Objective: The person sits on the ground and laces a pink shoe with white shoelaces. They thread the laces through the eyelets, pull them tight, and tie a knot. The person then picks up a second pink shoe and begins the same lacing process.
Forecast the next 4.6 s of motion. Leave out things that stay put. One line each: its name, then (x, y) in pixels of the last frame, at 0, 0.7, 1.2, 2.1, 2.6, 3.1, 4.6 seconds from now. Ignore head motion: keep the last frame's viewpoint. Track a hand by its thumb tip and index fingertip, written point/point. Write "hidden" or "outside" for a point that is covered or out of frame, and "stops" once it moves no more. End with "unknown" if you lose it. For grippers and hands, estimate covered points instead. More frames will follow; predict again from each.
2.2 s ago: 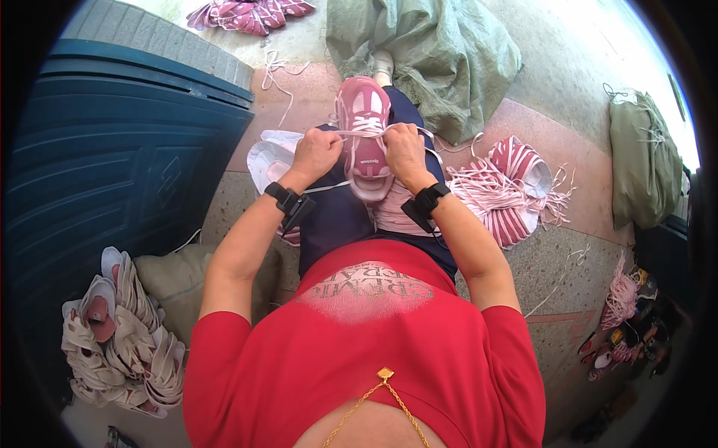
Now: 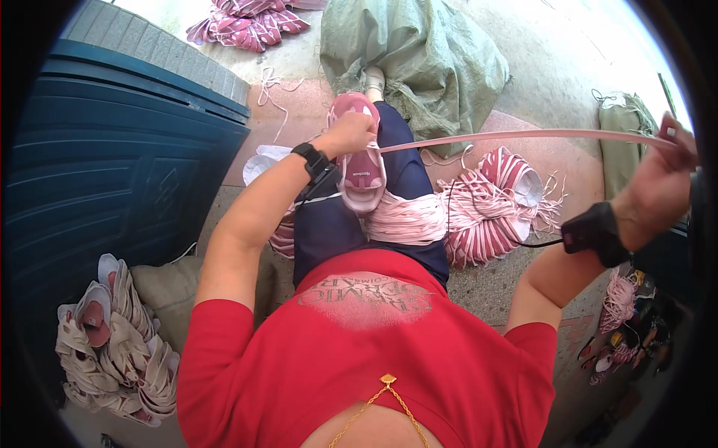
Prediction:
white shoelace: (449, 140) (381, 156) (375, 163) (351, 139) (367, 143) (372, 147) (358, 144)
left hand: (371, 139)/(368, 135) (372, 148)/(373, 147) (388, 144)/(375, 145) (328, 128)/(333, 124) (348, 136)/(351, 134) (358, 154)/(358, 156) (348, 151)/(348, 149)

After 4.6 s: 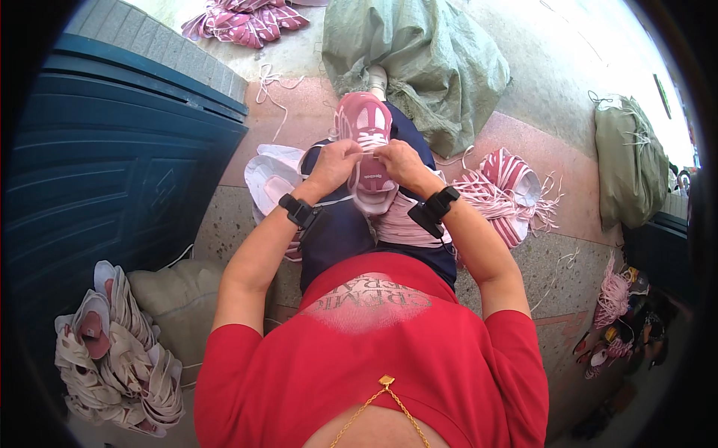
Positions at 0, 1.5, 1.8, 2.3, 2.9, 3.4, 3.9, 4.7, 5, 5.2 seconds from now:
white shoelace: (369, 147) (377, 148) (376, 147) (372, 142) (370, 138) (372, 153) (372, 151) (382, 147) (391, 151) (378, 147)
left hand: (360, 154)/(359, 152) (358, 152)/(355, 153) (357, 152)/(354, 153) (376, 155)/(372, 152) (375, 146)/(369, 148) (237, 118)/(237, 112) (264, 134)/(267, 137) (380, 154)/(378, 150) (383, 141)/(384, 137) (367, 154)/(368, 147)
right hand: (379, 157)/(379, 155) (399, 143)/(394, 145) (396, 145)/(392, 147) (368, 128)/(367, 124) (385, 158)/(386, 156) (542, 178)/(537, 166) (425, 149)/(426, 144) (392, 151)/(397, 145) (401, 143)/(402, 139) (396, 141)/(396, 135)

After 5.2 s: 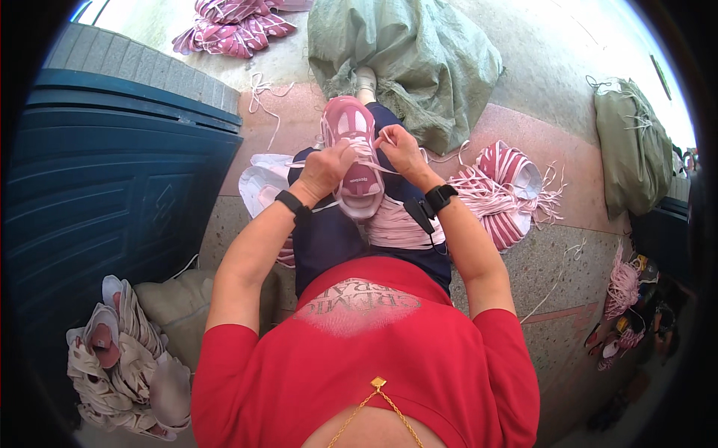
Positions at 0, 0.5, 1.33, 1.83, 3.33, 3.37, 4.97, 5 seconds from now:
white shoelace: (362, 151) (358, 150) (325, 158) (356, 152) stops
left hand: (350, 159)/(351, 152) (354, 161)/(358, 154) (123, 120)/(134, 130) (324, 152)/(321, 156) (143, 124)/(151, 125) (141, 125)/(149, 127) (336, 176)/(333, 165) (336, 174)/(334, 163)
right hand: (381, 143)/(380, 138) (359, 158)/(355, 155) (365, 154)/(369, 142) (380, 163)/(389, 163) (435, 144)/(437, 147) (430, 145)/(432, 149) (373, 171)/(383, 170) (374, 171)/(383, 170)

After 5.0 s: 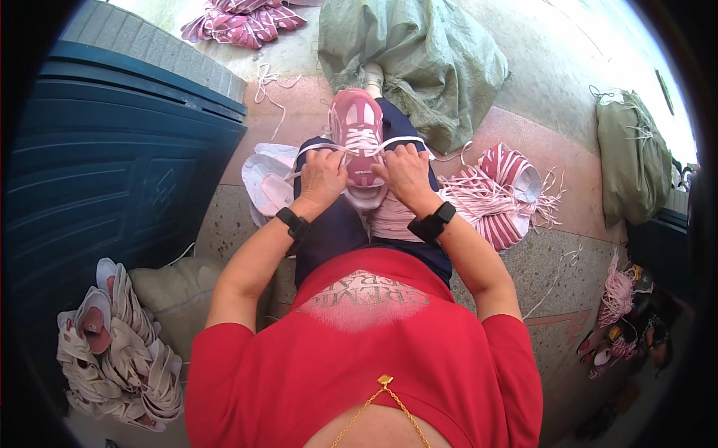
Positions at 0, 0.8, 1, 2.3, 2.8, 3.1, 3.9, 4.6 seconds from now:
white shoelace: (360, 143) (371, 135) (386, 148) (383, 162) (380, 167) (364, 144) (363, 139) (377, 144)
left hand: (343, 163)/(342, 153) (386, 114)/(386, 110) (388, 129)/(385, 126) (375, 141)/(371, 138) (386, 143)/(378, 139) (335, 155)/(346, 147) (340, 154)/(336, 156) (362, 142)/(361, 135)
right hand: (381, 163)/(390, 162) (387, 149)/(382, 145) (447, 105)/(444, 100) (392, 184)/(401, 186) (377, 200)/(386, 200) (411, 155)/(413, 151) (357, 163)/(359, 159) (596, 95)/(593, 114)

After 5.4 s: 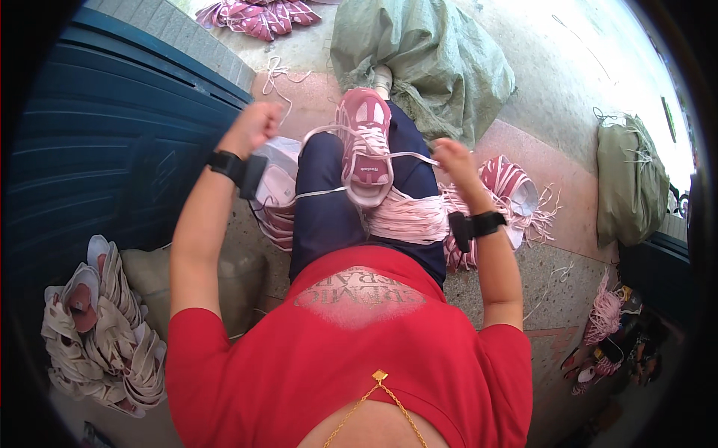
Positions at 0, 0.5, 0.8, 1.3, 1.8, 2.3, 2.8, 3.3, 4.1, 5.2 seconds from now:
left hand: (280, 105)/(280, 108) (368, 150)/(368, 142) (366, 151)/(364, 142) (319, 132)/(315, 129) (295, 163)/(293, 154) (341, 178)/(340, 172) (344, 156)/(342, 158) (347, 150)/(342, 152) (369, 155)/(366, 148) (362, 146)/(361, 141)
right hand: (445, 148)/(440, 148) (402, 155)/(403, 159) (396, 156)/(399, 157) (392, 160)/(394, 156) (392, 162)/(396, 161) (396, 165)/(388, 158) (396, 166)/(389, 159) (395, 165)/(388, 159) (392, 166)/(388, 160) (553, 140)/(544, 123)

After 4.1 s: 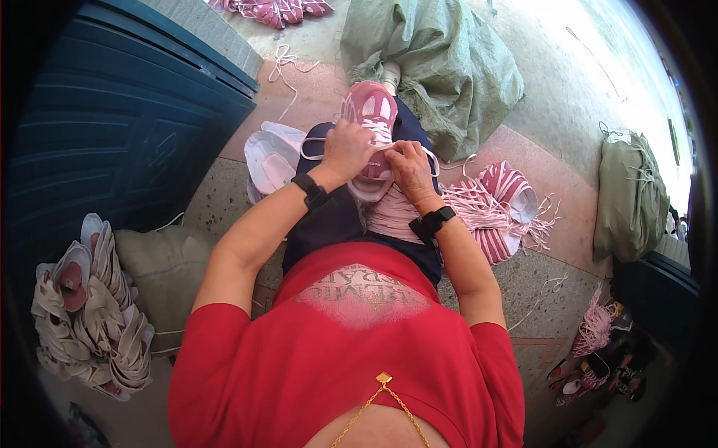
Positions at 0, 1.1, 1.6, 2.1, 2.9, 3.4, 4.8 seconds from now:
left hand: (370, 149)/(367, 142) (364, 140)/(363, 135) (375, 129)/(372, 128) (366, 125)/(356, 127) (323, 153)/(322, 151) (323, 143)/(323, 138) (316, 112)/(318, 116)
right hand: (392, 162)/(388, 156) (560, 146)/(552, 127) (440, 145)/(432, 140) (544, 136)/(533, 119) (366, 161)/(369, 159) (357, 159)/(364, 157) (412, 179)/(407, 179)

